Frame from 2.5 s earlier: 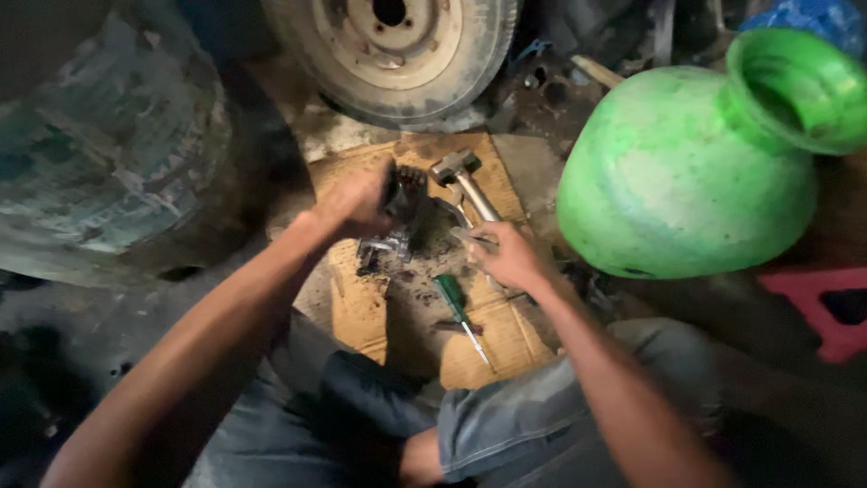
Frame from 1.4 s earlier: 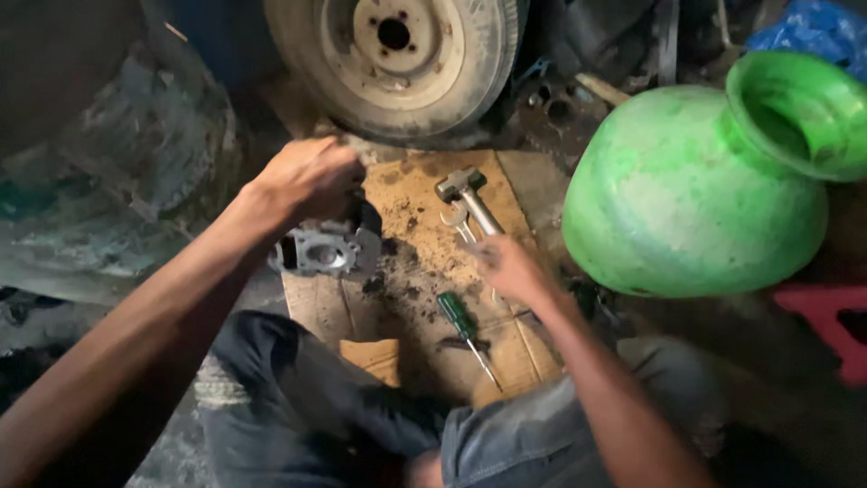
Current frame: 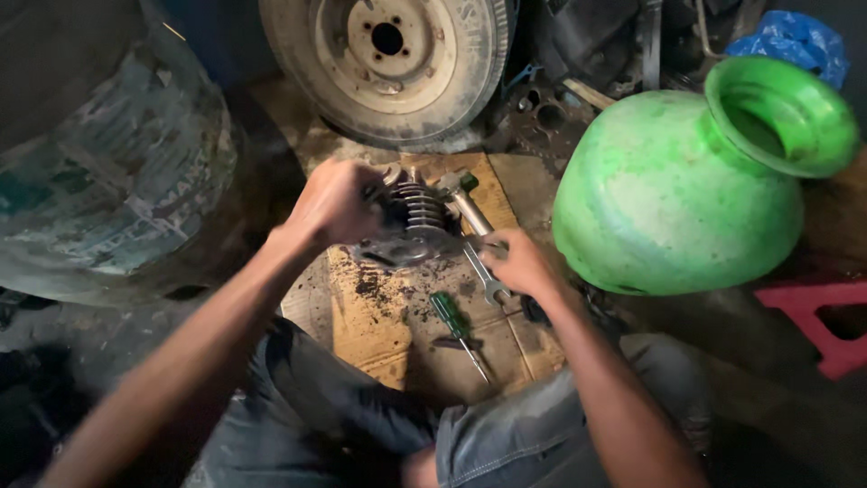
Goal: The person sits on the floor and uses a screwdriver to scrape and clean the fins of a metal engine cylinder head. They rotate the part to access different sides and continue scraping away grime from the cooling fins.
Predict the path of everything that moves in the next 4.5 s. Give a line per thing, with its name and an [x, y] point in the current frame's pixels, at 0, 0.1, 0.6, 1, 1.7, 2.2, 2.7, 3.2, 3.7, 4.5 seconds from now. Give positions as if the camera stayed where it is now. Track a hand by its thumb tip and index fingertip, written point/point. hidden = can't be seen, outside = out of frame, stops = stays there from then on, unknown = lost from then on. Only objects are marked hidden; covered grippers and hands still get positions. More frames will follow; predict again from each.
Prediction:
finned metal cylinder head: [404, 221] [417, 226] [398, 279] [391, 277] [394, 281] [395, 276] [411, 265] [429, 260] stops
flat metal scraper blade: [481, 244] [491, 239] [454, 271] [439, 274] [440, 293] [430, 287] [455, 274] [453, 283] [450, 270] hidden
left hand: [371, 219]/[380, 198] [356, 242]/[372, 230] [379, 321]/[377, 228] [377, 324]/[381, 229] [397, 335]/[401, 238] [406, 325]/[392, 229] [421, 303]/[396, 221] [430, 297]/[413, 219] [424, 301]/[405, 219] [423, 310]/[416, 225]
right hand: [483, 259]/[491, 244] [477, 246]/[492, 223] [439, 293]/[444, 265] [444, 287]/[443, 274] [452, 305]/[451, 296] [438, 296]/[437, 290] [462, 286]/[467, 278] [449, 284]/[462, 281] [452, 274]/[464, 271] [454, 266]/[465, 272]

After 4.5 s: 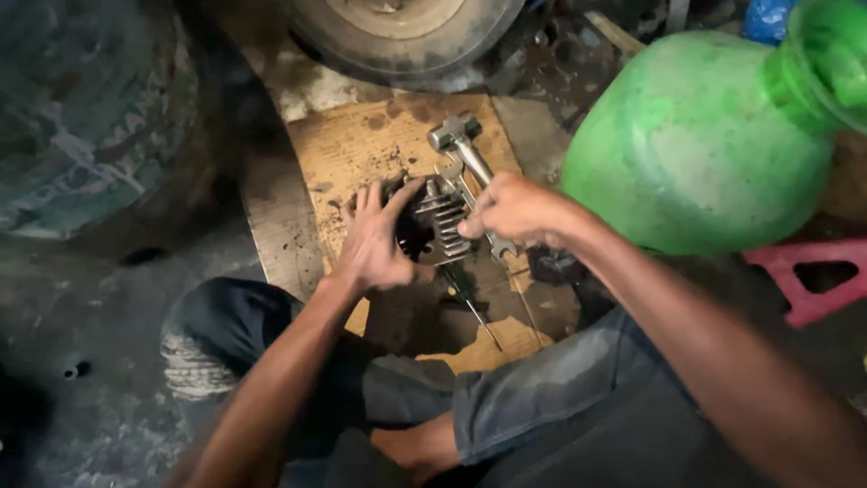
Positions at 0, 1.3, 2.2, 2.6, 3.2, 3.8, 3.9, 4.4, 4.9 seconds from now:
left hand: [426, 276]/[417, 179] [401, 271]/[413, 176] [411, 278]/[411, 181] [413, 271]/[405, 177] [420, 263]/[405, 173] [416, 269]/[402, 172] stops
right hand: [464, 227]/[476, 234] [472, 217]/[475, 218] [462, 232]/[475, 232] [449, 237]/[453, 228] [423, 245]/[431, 235] [467, 223]/[474, 217] [461, 228]/[465, 220] [459, 212]/[473, 208] [454, 217]/[465, 219]

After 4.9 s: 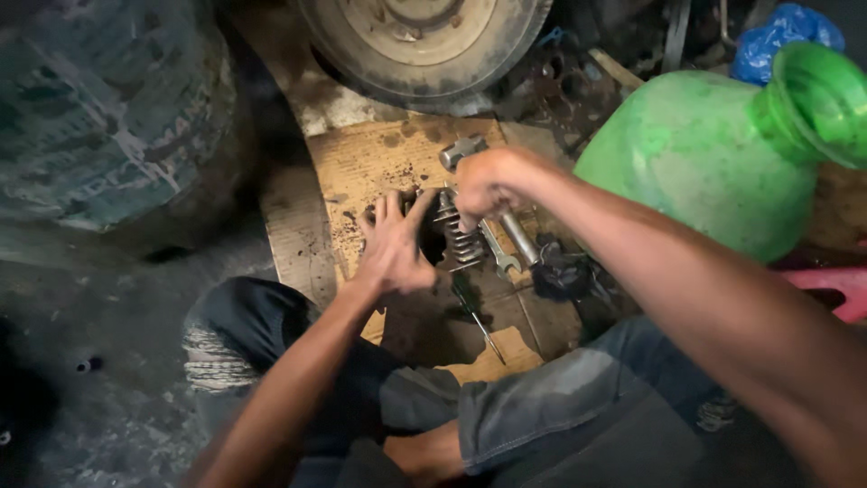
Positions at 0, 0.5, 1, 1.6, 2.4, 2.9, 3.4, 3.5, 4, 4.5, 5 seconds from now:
flat metal scraper blade: hidden hidden [477, 242] [469, 233] hidden hidden hidden hidden [472, 252] [458, 248] [460, 235]
left hand: [432, 276]/[429, 184] [432, 277]/[429, 182] [427, 268]/[426, 181] [418, 278]/[416, 180] [411, 268]/[417, 186] [416, 272]/[414, 188] [424, 273]/[417, 189] [428, 273]/[418, 186] [422, 269]/[408, 182] [431, 269]/[400, 184] [424, 271]/[403, 191]
right hand: [470, 226]/[480, 228] [468, 230]/[486, 216] [483, 243]/[490, 236] [474, 245]/[476, 241] [451, 268]/[455, 266] [457, 251]/[463, 240] [463, 263]/[466, 256] [475, 254]/[476, 249] [475, 275]/[473, 262] [469, 258]/[469, 247] [464, 237]/[458, 240]

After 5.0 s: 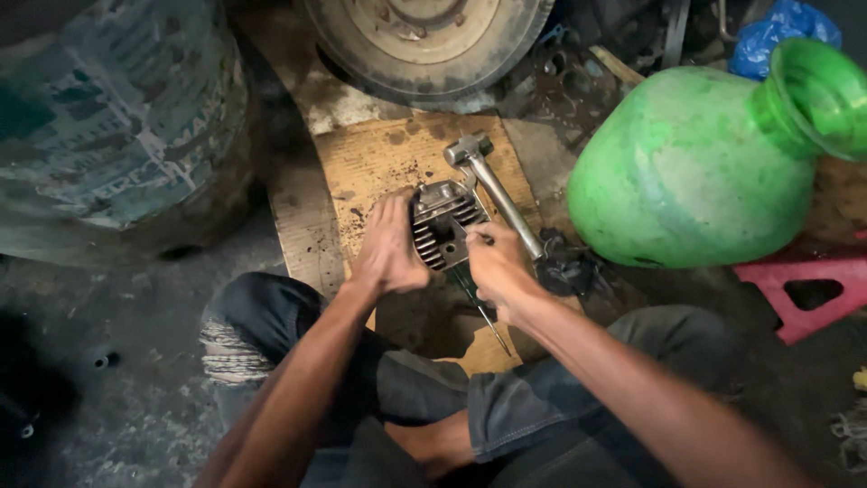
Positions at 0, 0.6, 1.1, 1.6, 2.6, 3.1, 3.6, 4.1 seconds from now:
flat metal scraper blade: [466, 233] [448, 233] hidden hidden hidden hidden hidden hidden
left hand: [432, 269]/[410, 191] [424, 257]/[413, 188] [421, 260]/[412, 189] [416, 256]/[408, 190] [418, 256]/[412, 189] [422, 259]/[409, 189] [425, 256]/[412, 184] [416, 257]/[410, 188]
right hand: [470, 235]/[464, 238] [456, 236]/[459, 235] [471, 248]/[471, 248] [458, 216]/[464, 206] [467, 243]/[470, 241] [475, 233]/[486, 239] [467, 239]/[472, 238] [479, 239]/[478, 244]

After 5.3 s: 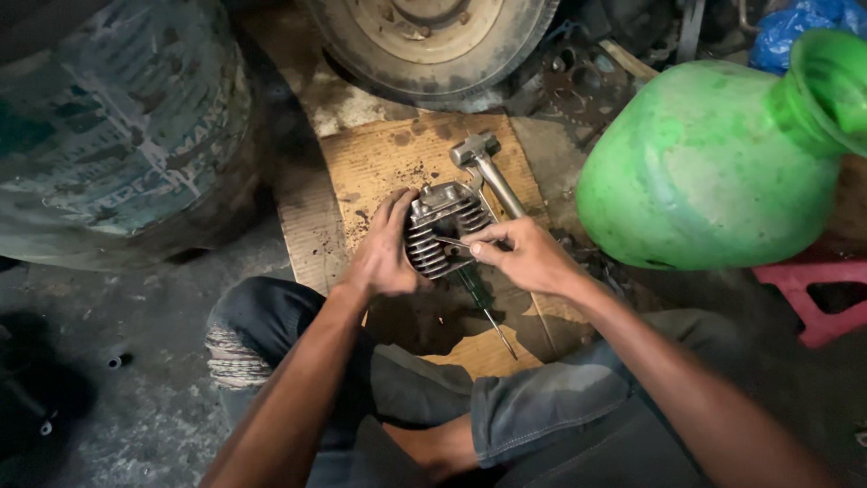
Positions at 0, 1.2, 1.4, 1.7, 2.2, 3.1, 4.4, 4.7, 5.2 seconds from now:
flat metal scraper blade: [455, 243] [454, 248] [447, 248] hidden hidden [454, 235] [435, 255] [441, 240] [439, 249]
right hand: [476, 252]/[466, 241] [473, 259]/[461, 247] [462, 251]/[453, 243] [450, 247]/[449, 234] [460, 233]/[453, 229] [460, 236]/[456, 229] [442, 272]/[444, 262] [452, 237]/[444, 232] [448, 253]/[446, 243]

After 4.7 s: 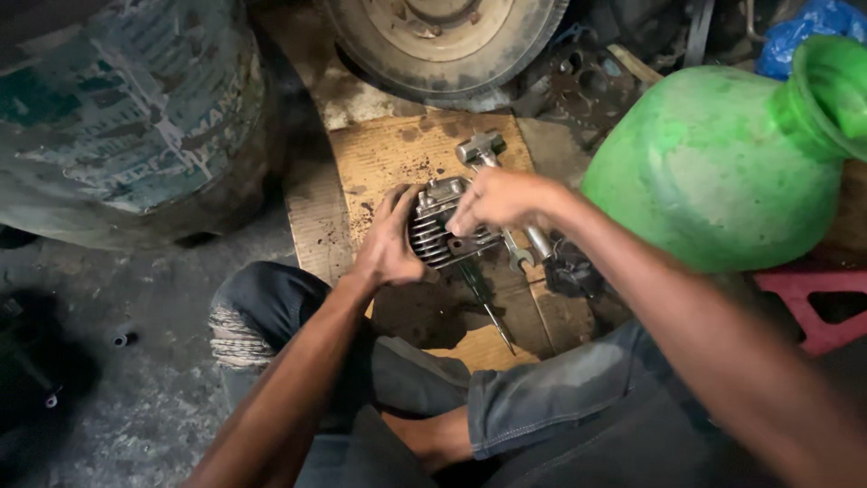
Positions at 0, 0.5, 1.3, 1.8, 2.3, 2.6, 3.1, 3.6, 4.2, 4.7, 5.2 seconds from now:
right hand: [456, 231]/[448, 226] [452, 245]/[450, 236] [467, 250]/[460, 239] [446, 237]/[447, 234] [439, 228]/[451, 218] [469, 216]/[468, 210] [463, 247]/[461, 238] [464, 256]/[459, 240] [476, 251]/[468, 241] [465, 250]/[456, 235] [471, 251]/[461, 239]

